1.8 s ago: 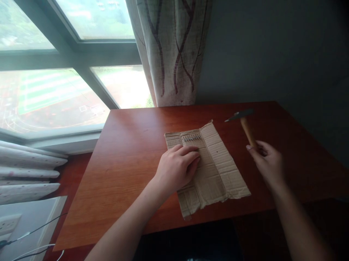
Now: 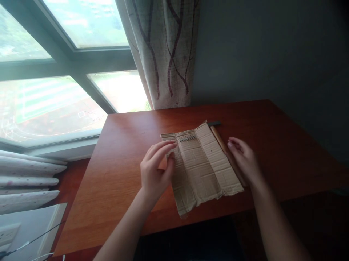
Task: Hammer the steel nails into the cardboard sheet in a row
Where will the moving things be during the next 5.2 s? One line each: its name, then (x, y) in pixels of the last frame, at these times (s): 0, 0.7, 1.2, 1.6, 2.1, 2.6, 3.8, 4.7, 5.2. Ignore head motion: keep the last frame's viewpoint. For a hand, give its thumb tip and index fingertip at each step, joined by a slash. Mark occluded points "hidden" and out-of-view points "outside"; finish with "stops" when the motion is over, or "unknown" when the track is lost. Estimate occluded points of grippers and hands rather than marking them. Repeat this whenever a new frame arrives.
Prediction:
brown cardboard sheet: (200, 167) (210, 157) (250, 131) stops
left hand: (173, 155)/(177, 148) (194, 158)/(192, 150) (236, 130)/(231, 125) (238, 132)/(230, 125) (193, 150)/(195, 156) (180, 157)/(187, 149) (181, 157)/(188, 150) stops
right hand: (229, 144)/(228, 139) (225, 153)/(218, 146) (262, 128)/(256, 125) unknown

